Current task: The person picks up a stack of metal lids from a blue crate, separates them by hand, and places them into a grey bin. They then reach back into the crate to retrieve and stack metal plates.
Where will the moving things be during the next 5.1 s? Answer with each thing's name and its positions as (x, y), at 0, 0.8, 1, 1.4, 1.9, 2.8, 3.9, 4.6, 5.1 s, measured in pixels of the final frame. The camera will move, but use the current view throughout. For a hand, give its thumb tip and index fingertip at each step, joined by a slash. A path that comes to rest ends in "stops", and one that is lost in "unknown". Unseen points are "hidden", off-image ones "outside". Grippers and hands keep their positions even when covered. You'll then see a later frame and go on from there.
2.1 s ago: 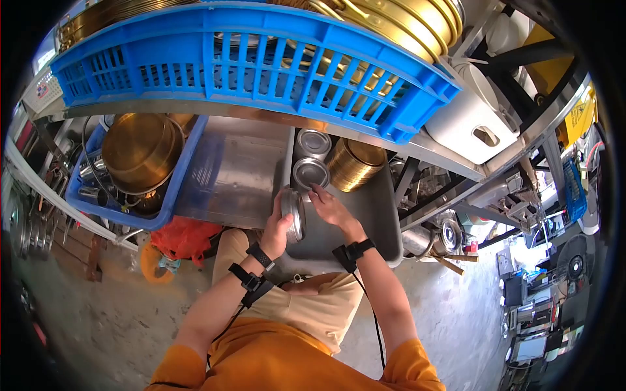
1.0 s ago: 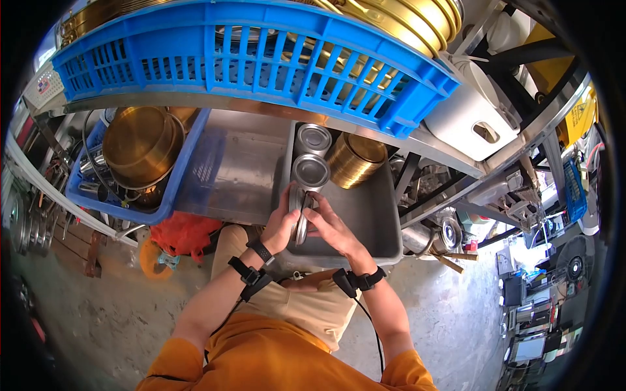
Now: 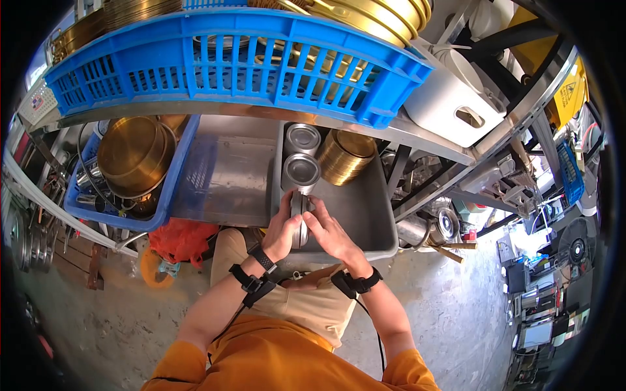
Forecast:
stack of small steel lids: (298, 218) (280, 216) (281, 216) (281, 216) (283, 218) (284, 219) (290, 223) stops
small round steel lid: hidden hidden hidden hidden hidden (318, 194) (300, 169) stops
left hand: (296, 214)/(295, 192) (262, 209)/(284, 211) (268, 213)/(281, 204) (263, 209)/(281, 206) (278, 213)/(279, 193) (275, 214)/(282, 200) (289, 218)/(287, 197) (291, 224)/(291, 198) (292, 222)/(291, 201)
right hand: (305, 214)/(311, 200) (307, 189)/(323, 164) (305, 197)/(320, 169) (305, 195)/(309, 174) (290, 196)/(290, 205) (326, 188)/(333, 170) (296, 202)/(294, 209) (300, 212)/(298, 204) (299, 214)/(300, 210)

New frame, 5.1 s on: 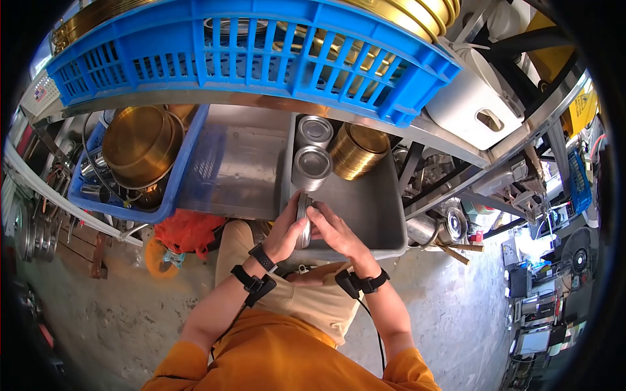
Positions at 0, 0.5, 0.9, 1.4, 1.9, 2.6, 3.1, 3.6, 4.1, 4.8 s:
small round steel lid: hidden hidden (328, 209) (314, 161) (311, 163) (311, 163) hidden hidden hidden hidden
small round steel lid: hidden hidden hidden hidden hidden (305, 223) (313, 152) (310, 163) stops
left hand: (303, 218)/(302, 196) (305, 217)/(310, 196) (274, 199)/(294, 199) (274, 206)/(292, 205) (297, 219)/(297, 197) (282, 209)/(296, 200) (276, 207)/(293, 205) (284, 211)/(294, 200) (297, 219)/(297, 198) (290, 214)/(297, 195)
right hand: (311, 210)/(311, 206) (315, 219)/(319, 203) (326, 213)/(343, 182) (321, 185)/(335, 168) (307, 200)/(303, 210) (307, 212)/(311, 189) (335, 162)/(345, 157) (315, 188)/(322, 165) (303, 198)/(302, 204) (309, 209)/(306, 199)

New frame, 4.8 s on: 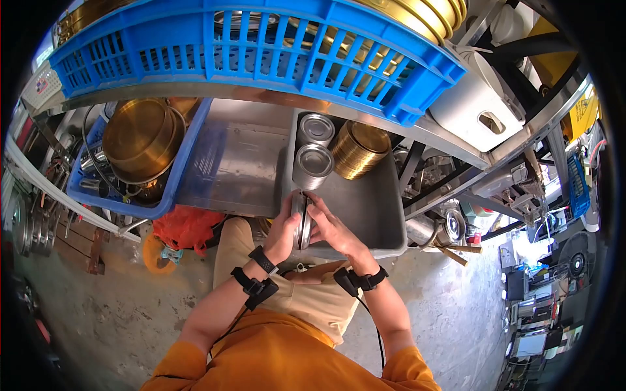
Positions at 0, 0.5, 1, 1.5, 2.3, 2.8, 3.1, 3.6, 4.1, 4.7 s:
stack of small steel lids: (298, 218) (298, 217) (297, 218) (306, 223) (297, 217) (296, 218) (296, 218) (297, 218) (298, 218) (312, 221)
small round steel lid: (306, 221) (321, 153) (315, 160) (315, 160) (315, 160) hidden hidden hidden hidden hidden
small round steel lid: hidden hidden hidden hidden (320, 207) (316, 173) (315, 179) (316, 159) stops
left hand: (292, 211)/(298, 192) (289, 211)/(293, 191) (290, 213)/(292, 192) (307, 225)/(299, 194) (286, 209)/(291, 190) (288, 211)/(293, 191) (290, 213)/(294, 193) (292, 216)/(294, 192) (291, 214)/(295, 196) (315, 225)/(307, 190)
right hand: (311, 207)/(307, 197) (342, 157)/(347, 150) (314, 183)/(318, 185) (312, 204)/(305, 204) (328, 197)/(327, 180) (321, 190)/(332, 170) (328, 182)/(333, 167) (325, 171)/(338, 163) (307, 190)/(304, 206) (323, 204)/(314, 201)

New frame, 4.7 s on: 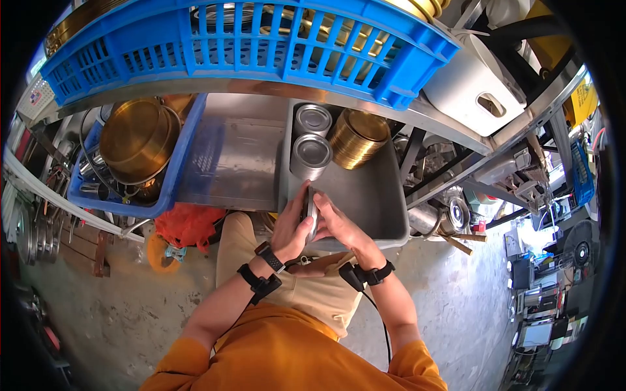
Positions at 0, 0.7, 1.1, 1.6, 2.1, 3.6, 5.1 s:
stack of small steel lids: (309, 213) (291, 206) (293, 206) (294, 205) (299, 209) (292, 206) (293, 204)
small round steel lid: hidden (330, 158) (312, 147) (311, 150) (311, 150) hidden hidden
left hand: (311, 217)/(303, 181) (276, 197)/(290, 190) (275, 195)/(293, 192) (277, 195)/(293, 191) (295, 206)/(292, 181) (277, 199)/(284, 186) (280, 198)/(287, 182)
right hand: (319, 195)/(311, 193) (332, 159)/(343, 145) (319, 173)/(330, 157) (313, 181)/(321, 161) (302, 183)/(301, 192) (311, 173)/(322, 159) (319, 171)/(328, 156)

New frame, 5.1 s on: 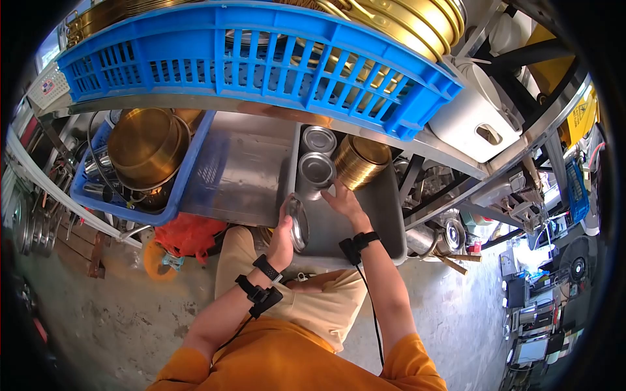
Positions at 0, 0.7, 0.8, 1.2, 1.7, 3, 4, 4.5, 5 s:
stack of small steel lids: (298, 222) (310, 224) (312, 225) (303, 226) (299, 224) (294, 222) (303, 216) (331, 173) (326, 172)
small round steel lid: hidden hidden hidden (311, 228) (324, 167) (317, 170) hidden hidden hidden
small round steel lid: hidden hidden hidden hidden hidden (333, 187) (330, 174) hidden hidden
left hand: (287, 215)/(293, 201) (313, 233)/(301, 199) (314, 235)/(304, 201) (301, 225)/(300, 199) (292, 221)/(292, 197) (284, 215)/(287, 197) (303, 203)/(303, 194) (341, 186)/(327, 149) (330, 194)/(330, 160)
right hand: (323, 192)/(332, 177) (316, 203)/(306, 225) (318, 206)/(305, 224) (318, 214)/(312, 203) (334, 180)/(347, 164) (340, 181)/(349, 165) (345, 214)/(350, 196) (363, 236)/(371, 235) (366, 237)/(373, 238)

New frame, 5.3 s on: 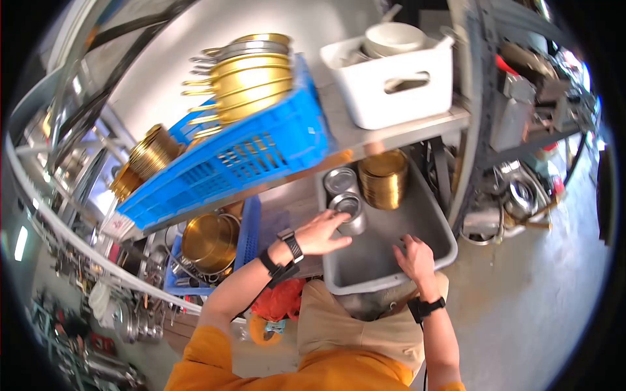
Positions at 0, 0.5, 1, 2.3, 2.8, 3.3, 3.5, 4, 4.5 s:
stack of small steel plates: hidden hidden hidden (171, 73) (188, 260) (339, 252) (345, 255) (335, 252) (328, 251)
small round steel plate: hidden hidden hidden hidden hidden hidden hidden (350, 200) (330, 208)
left hand: (349, 242)/(348, 215) (168, 217)/(168, 175) (190, 130)/(188, 118) (183, 87)/(175, 54) (218, 308)/(172, 196) (342, 258)/(329, 229) (340, 250)/(335, 230) (320, 251)/(330, 239) (322, 251)/(320, 232)
right hand: (397, 248)/(404, 241) (395, 251)/(402, 243) (395, 250)/(401, 242) (396, 247)/(403, 240) (382, 242)/(384, 238) (342, 231)/(333, 257) (347, 234)/(346, 251) (356, 196)/(367, 185) (331, 227)/(345, 225)

